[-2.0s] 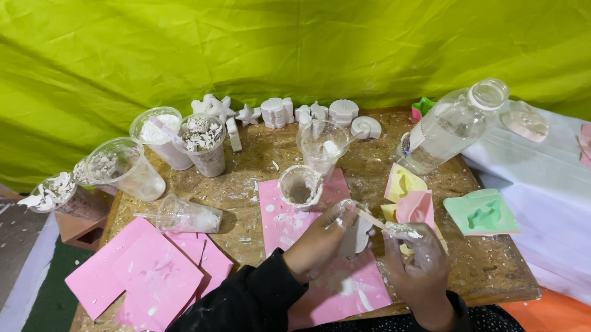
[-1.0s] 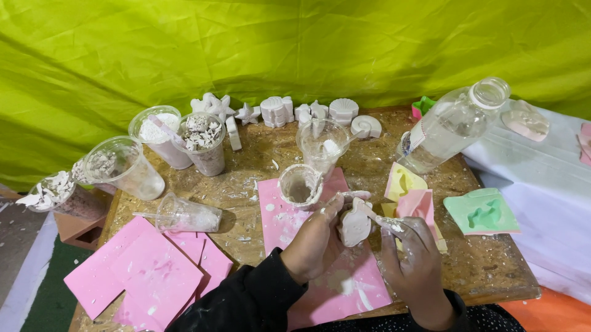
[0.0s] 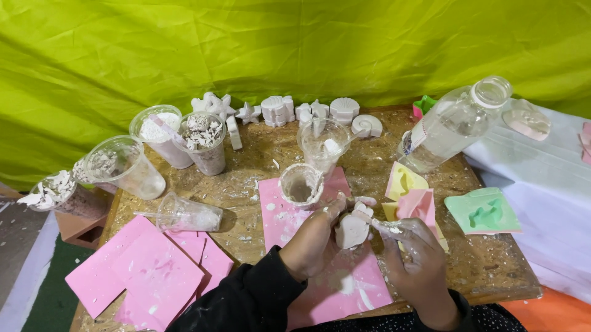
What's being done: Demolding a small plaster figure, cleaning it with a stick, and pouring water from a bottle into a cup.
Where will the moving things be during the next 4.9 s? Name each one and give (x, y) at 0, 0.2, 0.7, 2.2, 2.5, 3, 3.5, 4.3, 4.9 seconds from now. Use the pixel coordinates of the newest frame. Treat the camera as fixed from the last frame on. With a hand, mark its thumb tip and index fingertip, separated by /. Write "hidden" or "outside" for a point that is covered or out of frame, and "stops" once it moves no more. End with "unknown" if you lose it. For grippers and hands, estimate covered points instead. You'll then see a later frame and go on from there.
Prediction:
flat wooden stick: (377, 224) (377, 228) (370, 227) (371, 233) (369, 237) (373, 232) (375, 229) stops
left hand: (343, 197)/(373, 204) (343, 196)/(372, 203) (343, 196)/(375, 200) (343, 195)/(373, 201) (331, 189)/(372, 199) (334, 188)/(376, 204) (336, 190)/(374, 206) (337, 191)/(376, 206) (340, 191)/(378, 210)
right hand: (390, 241)/(389, 233) (387, 243)/(388, 237) (379, 245)/(385, 236) (375, 247)/(379, 238) (375, 248)/(377, 241) (377, 246)/(379, 240) (383, 242)/(385, 232) stops

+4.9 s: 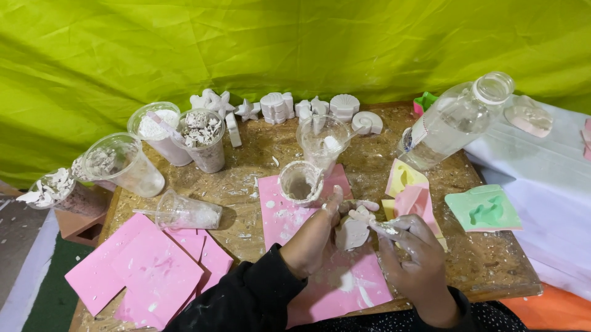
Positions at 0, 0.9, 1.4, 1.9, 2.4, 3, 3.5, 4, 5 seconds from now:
white plaster fish figure: (353, 231) (354, 219) (356, 221) (355, 220) (353, 216) (352, 223) stops
flat wooden stick: (375, 224) (364, 231) (364, 239) (371, 233) (371, 232) (379, 221) stops
left hand: (340, 189)/(378, 207) (327, 181)/(366, 200) (332, 184)/(376, 200) (329, 184)/(371, 196) (328, 183)/(367, 195) (332, 186)/(372, 197) (341, 192)/(374, 203) (341, 192)/(369, 200) (338, 188)/(372, 198)
right hand: (382, 237)/(383, 229) (375, 245)/(379, 245) (373, 251)/(378, 246) (377, 244)/(377, 237) (375, 242)/(378, 238) (385, 235)/(389, 227) (385, 235)/(386, 229) (383, 238)/(384, 229) (382, 237)/(389, 230)

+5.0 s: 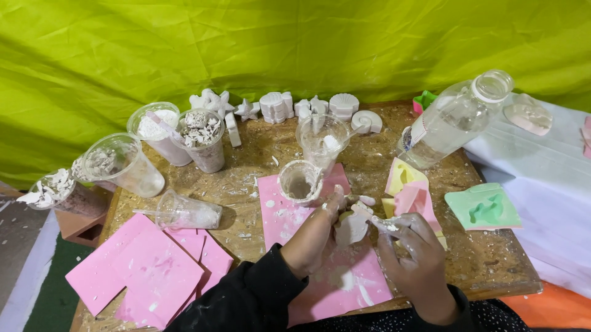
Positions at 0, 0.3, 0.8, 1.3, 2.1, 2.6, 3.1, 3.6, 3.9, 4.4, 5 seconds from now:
flat wooden stick: (379, 221) (378, 221) (372, 224) (368, 232) stops
left hand: (338, 187)/(371, 197) (338, 189)/(377, 200) (338, 187)/(376, 201) (336, 187)/(375, 201) (332, 183)/(373, 200) (330, 182)/(374, 199) (330, 183)/(373, 199) (329, 181)/(376, 201) stops
right hand: (381, 236)/(388, 229) (381, 236)/(387, 231) (378, 237)/(382, 232) (369, 246)/(376, 240) (370, 244)/(378, 240) (370, 245)/(379, 244) (368, 248)/(376, 248) (374, 247)/(381, 244) stops

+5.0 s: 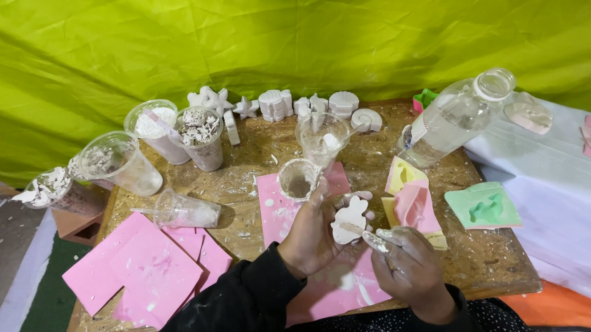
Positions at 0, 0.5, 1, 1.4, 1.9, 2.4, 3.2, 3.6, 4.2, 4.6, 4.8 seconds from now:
white plaster fish figure: (349, 220) (350, 222) (352, 224) (352, 227) (354, 228) (355, 220) (348, 212) (363, 208) (380, 231) stops
flat wooden stick: (367, 235) (367, 232) (377, 224) (379, 226) (385, 214) (400, 211) (389, 210) (360, 248) stops
left hand: (324, 181)/(372, 198) (327, 182)/(372, 196) (331, 183)/(375, 199) (335, 185)/(376, 202) (341, 192)/(371, 206) (366, 208)/(367, 208) (340, 192)/(352, 188) (357, 221)/(370, 181) (379, 249)/(371, 203) (379, 259)/(370, 195) (376, 260)/(368, 197)
right hand: (376, 247)/(379, 241) (378, 244)/(384, 245) (385, 236)/(390, 236) (381, 235)/(389, 236) (394, 228)/(397, 226) (402, 225)/(406, 226) (393, 227)/(402, 217) (398, 245)/(410, 213) (399, 244)/(404, 220) (401, 243)/(410, 219) (394, 250)/(412, 216)

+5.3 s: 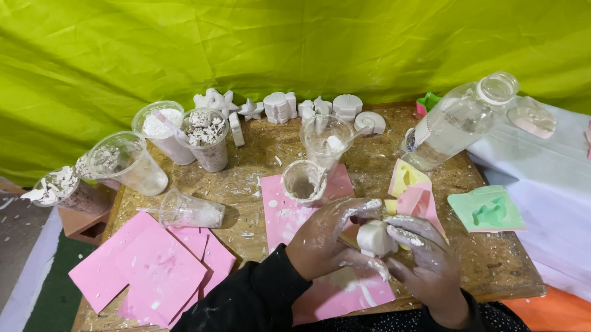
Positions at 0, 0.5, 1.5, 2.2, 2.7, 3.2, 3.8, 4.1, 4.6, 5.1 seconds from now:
white plaster fish figure: (377, 238) (392, 225) (278, 103) (272, 95) (277, 90) stops
pink silicone mold: (417, 203) (417, 203) (417, 203) (417, 203) (417, 203) (417, 203) (417, 203) (410, 219) (382, 237) (389, 231)
left hand: (375, 271)/(377, 210) (381, 251)/(376, 193) (381, 231)/(382, 226) (390, 237)/(393, 237) (389, 242)/(397, 236) (372, 221)/(373, 216) (366, 212)/(372, 207) (372, 226)/(374, 187) (368, 240)/(368, 203) (372, 228)/(362, 196)
right hand: (382, 260)/(390, 229) (387, 248)/(422, 214) (285, 121)/(266, 97) (291, 88)/(281, 94) (296, 78)/(287, 86) (371, 111)/(361, 96) (411, 226)/(428, 215) (418, 249)/(415, 255) (374, 251)/(386, 230) (381, 250)/(405, 221)

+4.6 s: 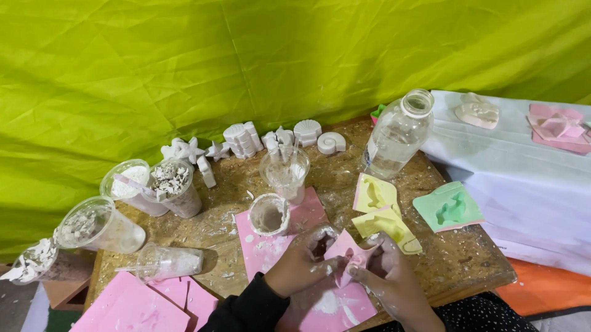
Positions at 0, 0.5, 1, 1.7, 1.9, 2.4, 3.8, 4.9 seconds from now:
pink silicone mold: (350, 257) (352, 251) (406, 209) (379, 217) stops
plaster-coated mixing cup: (269, 215) (269, 215) (269, 215) (275, 222) (284, 226) (310, 229) (293, 219) (294, 222)
clear water bottle: (397, 136) (397, 136) (397, 136) (397, 136) (397, 136) (378, 139) (357, 157) (349, 159)
left hand: (340, 262)/(336, 224) (340, 250)/(329, 219) (317, 253)/(251, 249) (285, 249)/(276, 203) (295, 256)/(283, 192) (324, 259)/(300, 189) (314, 239)/(294, 190) (315, 242)/(297, 198)
right hand: (348, 271)/(358, 247) (352, 269)/(371, 237) (418, 217)/(429, 203) (410, 165)/(463, 149) (374, 130)/(463, 87) (350, 150)/(397, 117) (348, 191)/(368, 155) (334, 179)/(366, 144)

